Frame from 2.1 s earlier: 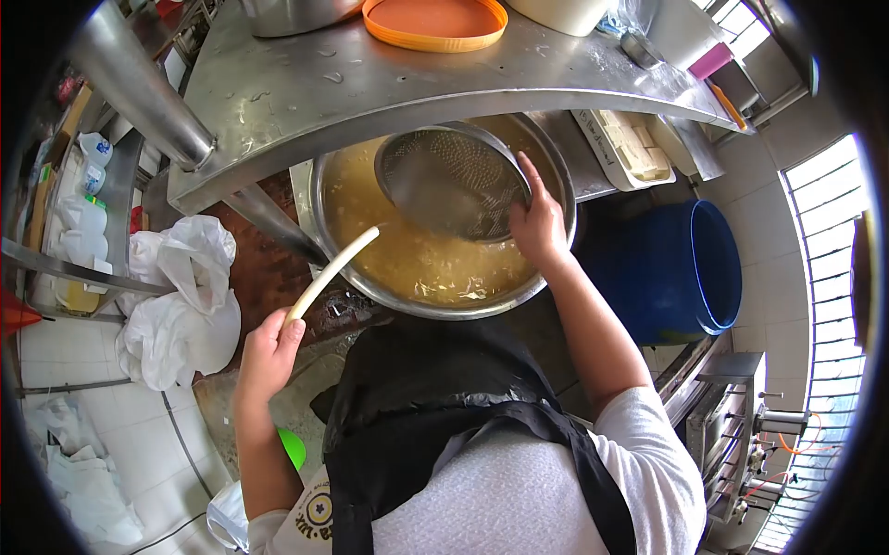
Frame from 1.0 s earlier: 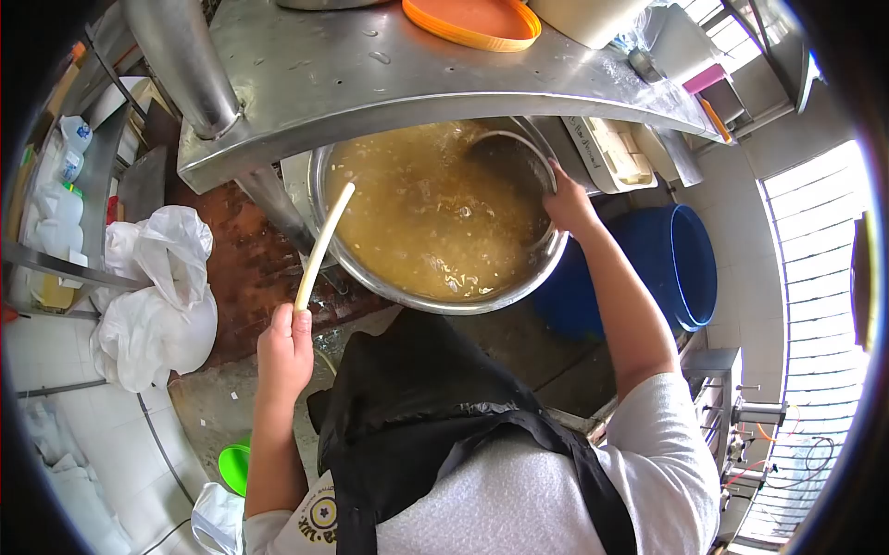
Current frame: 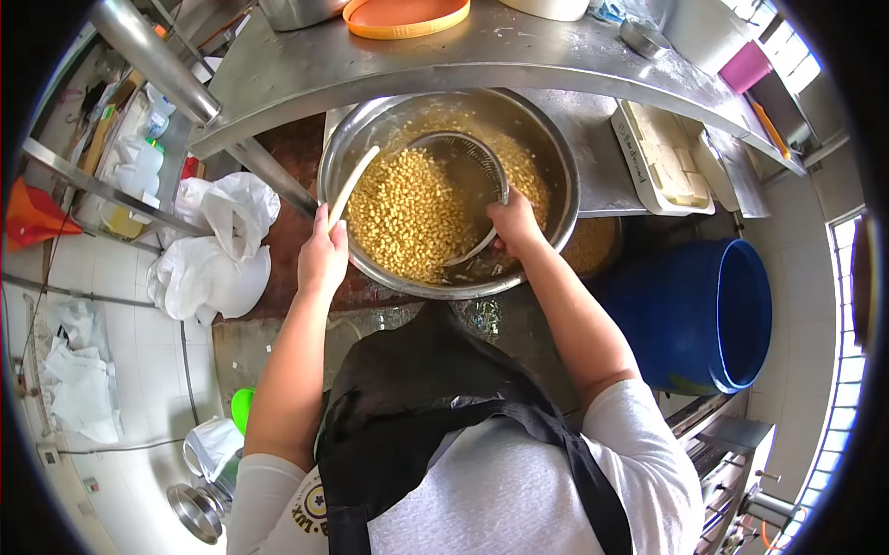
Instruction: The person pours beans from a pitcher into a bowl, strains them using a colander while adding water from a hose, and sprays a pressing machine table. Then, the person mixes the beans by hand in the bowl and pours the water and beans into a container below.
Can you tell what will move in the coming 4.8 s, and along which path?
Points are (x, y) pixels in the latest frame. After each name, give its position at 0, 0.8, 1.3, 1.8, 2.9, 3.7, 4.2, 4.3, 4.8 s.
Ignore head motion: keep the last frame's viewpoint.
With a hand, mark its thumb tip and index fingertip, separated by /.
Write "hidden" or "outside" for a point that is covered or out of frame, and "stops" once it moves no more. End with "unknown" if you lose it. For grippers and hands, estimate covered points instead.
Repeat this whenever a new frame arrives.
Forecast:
perforated steel colander: (447, 198) (492, 139) (496, 118) (500, 124) (495, 163) (439, 197) (488, 148) (491, 139) (504, 112)
cream rubber water hose: (347, 187) (355, 182) (359, 181) stops
right hand: (493, 207)/(491, 183) (548, 169)/(557, 118) (539, 163)/(535, 110) (540, 175)/(537, 124) (530, 194)/(547, 157) (482, 213)/(485, 188) (540, 179)/(555, 126) (548, 171)/(559, 115) (543, 148)/(531, 96)

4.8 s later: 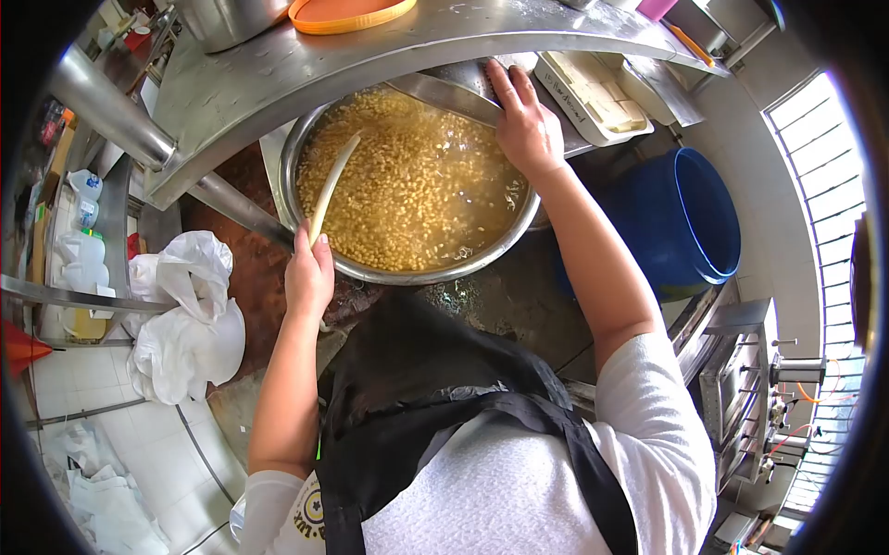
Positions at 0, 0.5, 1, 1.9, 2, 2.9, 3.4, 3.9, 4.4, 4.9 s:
perforated steel colander: (465, 83) (446, 101) (466, 155) (435, 111) (443, 114) (573, 364) (616, 431) (643, 410) (658, 427) (663, 475)
cream rubber water hose: (331, 185) (329, 188) (330, 188) (334, 185) (335, 187) (334, 195) (395, 308) (567, 386) (592, 421) (672, 435)
left hand: (321, 238)/(304, 220) (322, 237)/(304, 220) (322, 238)/(305, 222) (322, 238)/(310, 221) (323, 238)/(312, 222) (324, 243)/(313, 226) (386, 362)/(373, 365) (540, 412)/(516, 405) (563, 424)/(542, 415) (644, 438)/(640, 437)
right hand: (508, 109)/(490, 63) (483, 130)/(472, 87) (508, 160)/(498, 127) (505, 150)/(485, 105) (520, 158)/(502, 115) (564, 396)/(567, 389) (597, 440)/(605, 421) (611, 412)/(632, 393) (618, 425)/(642, 410) (619, 480)/(623, 476)

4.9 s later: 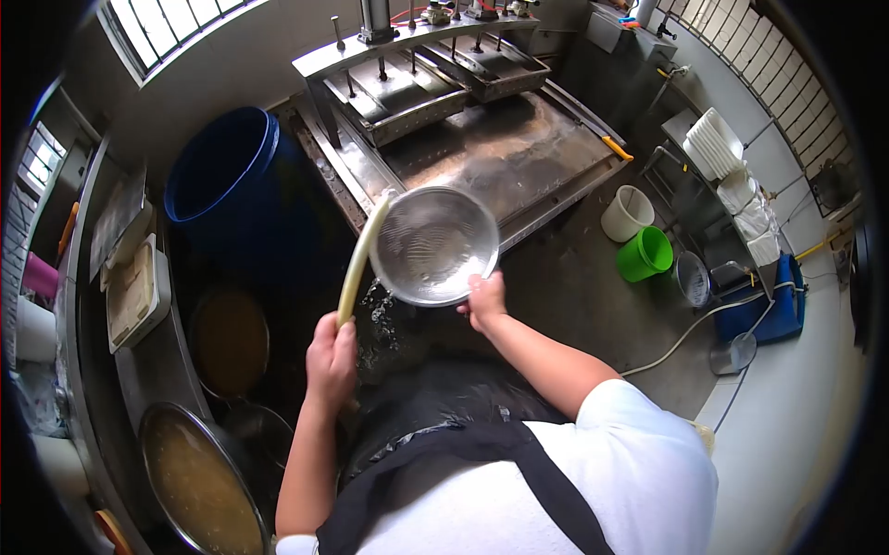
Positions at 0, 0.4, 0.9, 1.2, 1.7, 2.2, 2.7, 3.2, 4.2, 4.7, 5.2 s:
perforated steel colander: (433, 246) (551, 255) (394, 192) (287, 285) (298, 372) (278, 404) (257, 441) hidden hidden hidden hidden
cream rubber water hose: (356, 266) (438, 268) (341, 350) (318, 395) (304, 475) (316, 460) (357, 328) (472, 267) (608, 156) (551, 117) (620, 114)
yellow-handled knife: (604, 139) (604, 139) (604, 139) (604, 139) (604, 139) (604, 139) (604, 139) (604, 139) (604, 139) (604, 139) (588, 121)
left hand: (348, 325)/(355, 322) (418, 304)/(414, 308) (332, 399)/(339, 396) (319, 440)/(326, 438) (323, 499)/(330, 506) (326, 493)/(334, 498) (336, 383)/(344, 384) (454, 309)/(454, 320) (599, 170)/(593, 178) (557, 138)/(558, 146) (623, 130)/(622, 137)
right hand: (470, 274)/(469, 264) (559, 292)/(559, 290) (439, 221)/(440, 218) (348, 277)/(351, 258) (340, 340)/(338, 328) (273, 415)/(276, 403) (505, 363)/(513, 359) (577, 392)/(581, 400) (631, 264)/(632, 263) (623, 163)/(625, 154) (618, 132)/(611, 123)

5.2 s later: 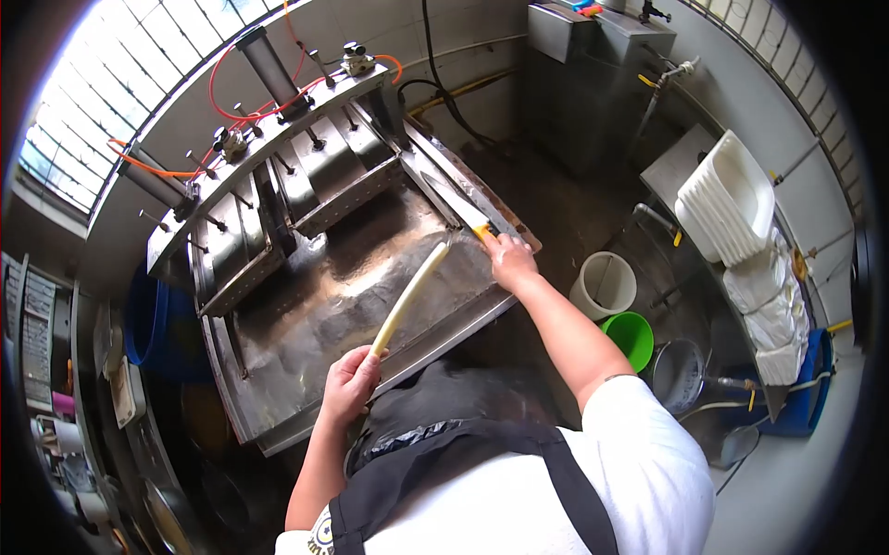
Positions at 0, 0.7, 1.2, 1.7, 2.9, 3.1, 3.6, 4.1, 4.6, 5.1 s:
cream rubber water hose: (406, 298) (415, 343) (226, 366) (278, 353) (315, 296) (305, 295) (312, 291) (314, 293) (236, 317) (282, 248)
yellow-handled knife: (472, 222) (438, 184) stops
left hand: (376, 356)/(387, 357) (397, 392)/(399, 395) (253, 404)/(263, 398) (277, 396)/(284, 397) (306, 341)/(314, 345) (297, 346)/(304, 347) (307, 342)/(313, 346) (308, 345)/(314, 349) (256, 363)/(268, 366) (283, 287)/(288, 292)
right hand: (497, 256)/(489, 238) (456, 296)/(456, 297) (353, 328)/(353, 320) (201, 147)/(216, 125) (344, 56)/(346, 42) (358, 45)/(359, 43) (358, 48)/(362, 46) (354, 48)/(357, 45) (380, 212)/(377, 211) (402, 266)/(402, 263)

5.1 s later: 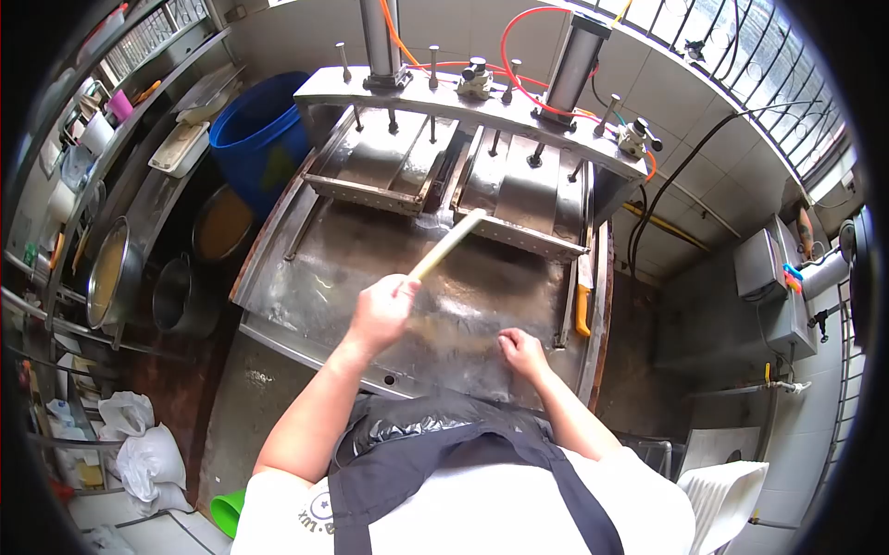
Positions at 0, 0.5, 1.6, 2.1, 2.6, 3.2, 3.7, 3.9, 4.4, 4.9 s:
cream rubber water hose: (446, 246) (242, 339) (197, 414) (199, 349) (178, 267) (145, 312) (167, 292) (161, 299) (151, 325) (130, 278)
left hand: (412, 281)/(411, 283) (247, 370)/(252, 377) (208, 448)/(218, 448) (208, 429)/(212, 428) (161, 354)/(168, 358) (166, 270)/(169, 275) (182, 364)/(196, 360) (178, 358)/(188, 359) (101, 341)/(113, 363) (69, 220)/(69, 236)
right hand: (502, 338)/(503, 332) (478, 381)/(480, 376) (212, 412)/(221, 407) (192, 351)/(197, 355) (178, 290)/(183, 263) (147, 332)/(146, 309) (136, 288)/(149, 275) (129, 299)/(140, 278) (177, 386)/(195, 374) (202, 379)/(213, 378)

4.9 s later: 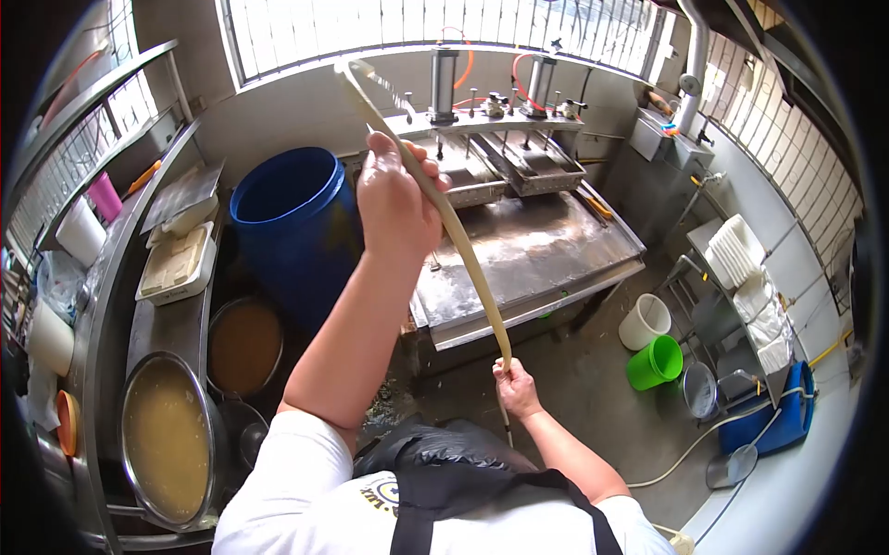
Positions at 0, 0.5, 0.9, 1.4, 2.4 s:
cream rubber water hose: (456, 236) (373, 217) (391, 254) (497, 296) (718, 367)
left hand: (371, 140)/(411, 147) (431, 316)/(435, 309) (471, 366)/(481, 354) (394, 164)/(419, 184) (393, 133)/(396, 134)
right hand: (496, 368)/(499, 362) (419, 274)/(420, 262) (406, 289)/(415, 268) (525, 391)/(537, 388) (821, 429)/(812, 444)

